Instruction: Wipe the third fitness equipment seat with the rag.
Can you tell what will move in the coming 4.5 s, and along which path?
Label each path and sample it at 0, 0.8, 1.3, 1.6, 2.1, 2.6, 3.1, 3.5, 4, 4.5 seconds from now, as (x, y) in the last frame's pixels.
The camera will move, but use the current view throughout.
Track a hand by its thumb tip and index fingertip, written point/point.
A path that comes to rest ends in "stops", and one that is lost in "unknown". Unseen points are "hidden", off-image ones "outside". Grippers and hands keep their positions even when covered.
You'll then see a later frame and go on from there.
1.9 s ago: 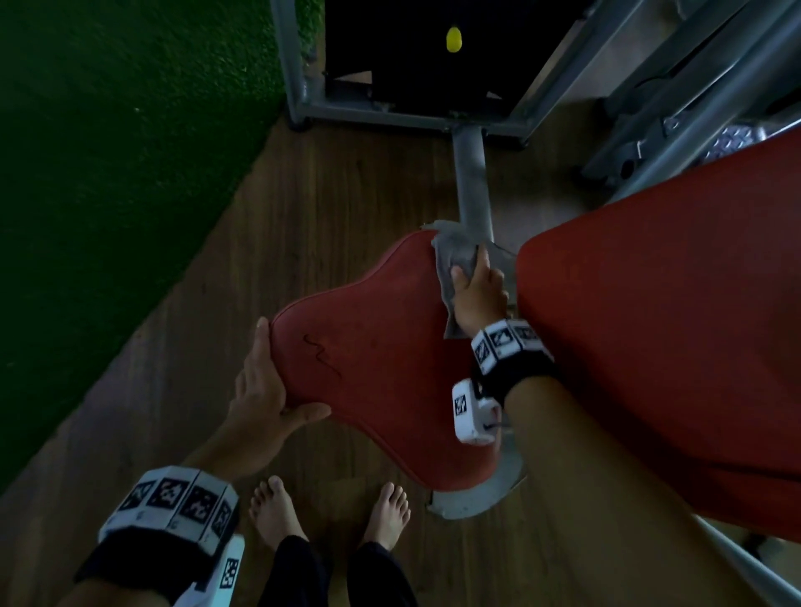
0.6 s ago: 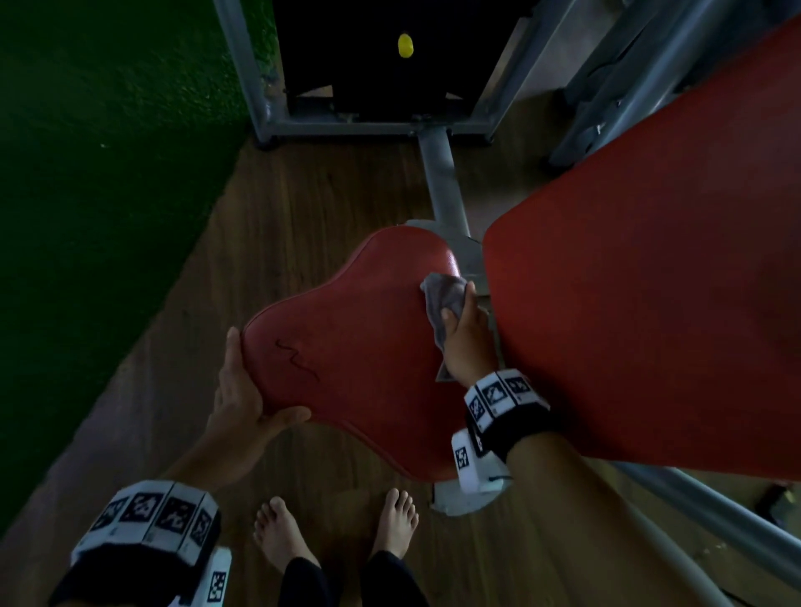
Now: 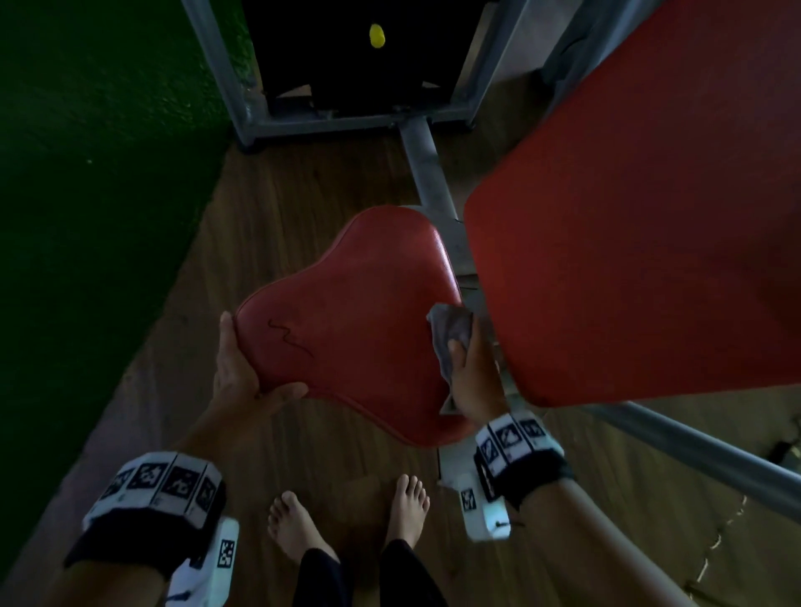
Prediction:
grey rag: (449, 338) (461, 391) (432, 291) (349, 223) (368, 220) (361, 226) (333, 275) (327, 278) (338, 279) (393, 293)
left hand: (309, 390)/(220, 312) (309, 383)/(223, 311) (310, 386)/(222, 312) (310, 387)/(216, 313) (310, 385)/(215, 313) (307, 383)/(213, 312) (307, 385)/(211, 312) (307, 385)/(217, 314) (274, 361)/(221, 310) (377, 298)/(368, 253)
right hand: (454, 338)/(477, 313) (464, 389)/(488, 363) (438, 280)/(449, 259) (352, 229)/(353, 211) (359, 209)/(367, 213) (352, 216)/(349, 218) (318, 276)/(293, 270) (309, 280)/(286, 266) (339, 287)/(331, 246) (437, 341)/(468, 310)

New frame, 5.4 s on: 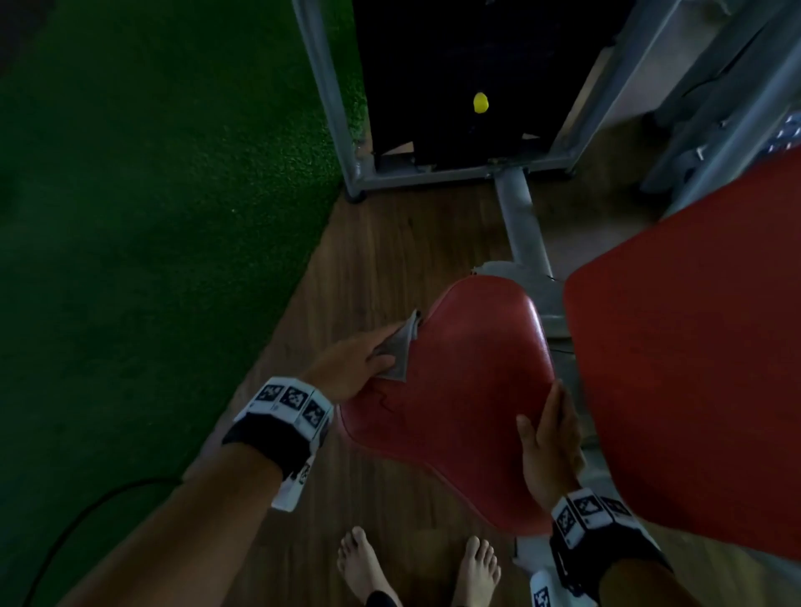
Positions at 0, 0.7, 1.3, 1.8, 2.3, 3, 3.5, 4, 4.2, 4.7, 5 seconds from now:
grey rag: (397, 350) (343, 412) (350, 422) (354, 418) (356, 418) (363, 401) (367, 404) (365, 412) (360, 432) (363, 437) (371, 414)
left hand: (398, 355)/(405, 320) (333, 382)/(337, 383) (356, 416)/(328, 384) (354, 434)/(344, 392) (359, 442)/(366, 399) (370, 437)/(384, 395) (381, 422)/(393, 398) (379, 454)/(391, 416) (396, 487)/(415, 444) (390, 491)/(409, 446) (410, 440)/(420, 397)

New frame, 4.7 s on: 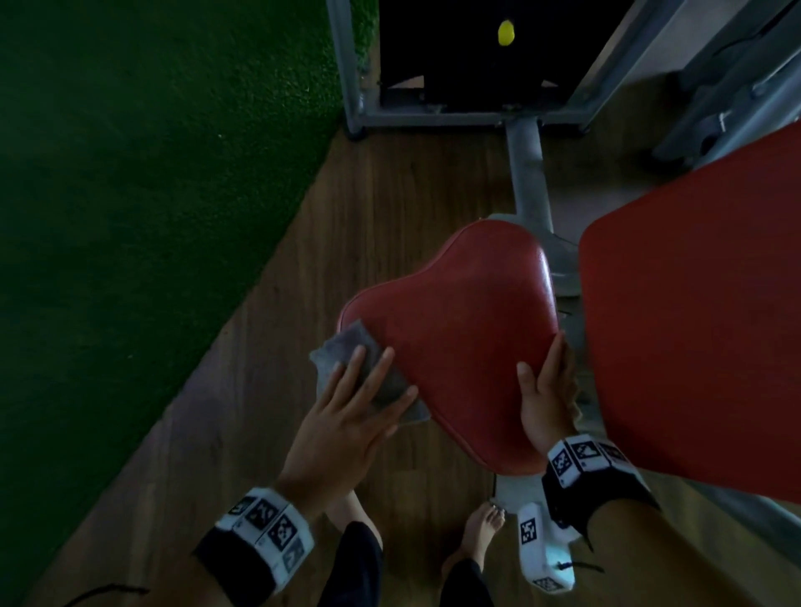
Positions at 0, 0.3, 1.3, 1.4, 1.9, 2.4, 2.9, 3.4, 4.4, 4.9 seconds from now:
grey rag: (364, 373) (373, 351) (431, 360) (433, 361) (394, 349) (387, 374) (377, 369) (409, 393) (435, 395) (450, 363)
left hand: (389, 426)/(410, 384) (412, 379)/(426, 337) (475, 395)/(496, 353) (470, 372)/(485, 327) (408, 351)/(382, 300) (395, 362)/(319, 349) (379, 356)/(310, 358) (424, 377)/(343, 385) (441, 380)/(367, 396) (508, 351)/(463, 306)
right hand: (524, 360)/(564, 332) (523, 360)/(563, 332) (537, 388)/(565, 344) (537, 388)/(566, 345) (537, 388)/(566, 345) (536, 388)/(566, 343) (534, 386)/(564, 341) (538, 402)/(565, 355) (547, 427)/(571, 378) (553, 439)/(567, 392)

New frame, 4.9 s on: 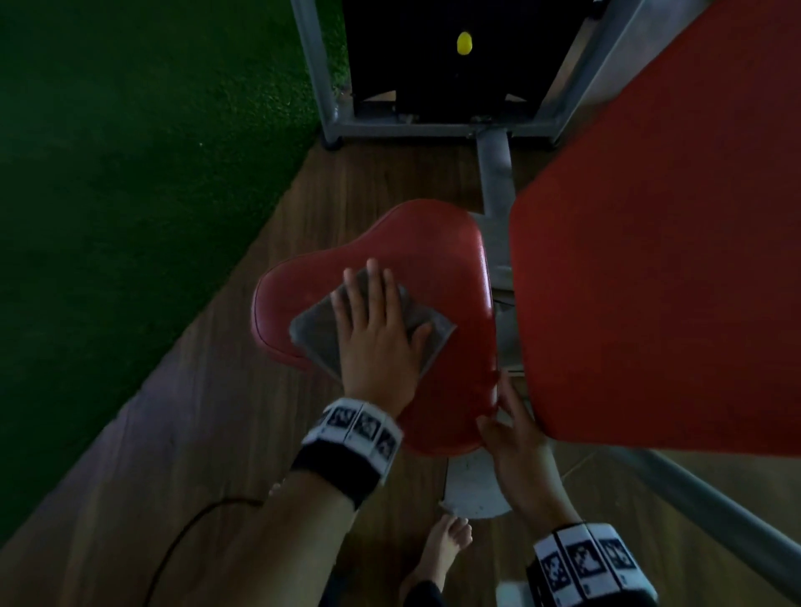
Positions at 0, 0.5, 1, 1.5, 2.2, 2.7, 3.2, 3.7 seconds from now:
grey rag: (370, 333) (452, 368) (450, 313) (475, 357) (478, 407) (479, 412) stops
left hand: (429, 321)/(386, 276) (415, 324)/(422, 290) (307, 291)/(284, 242) stops
right hand: (478, 417)/(495, 368) (475, 397)/(509, 363) (416, 321)/(430, 283) (464, 361)/(503, 348) (478, 402)/(515, 400) (484, 406)/(520, 404) (470, 404)/(511, 406) (476, 401)/(515, 402)

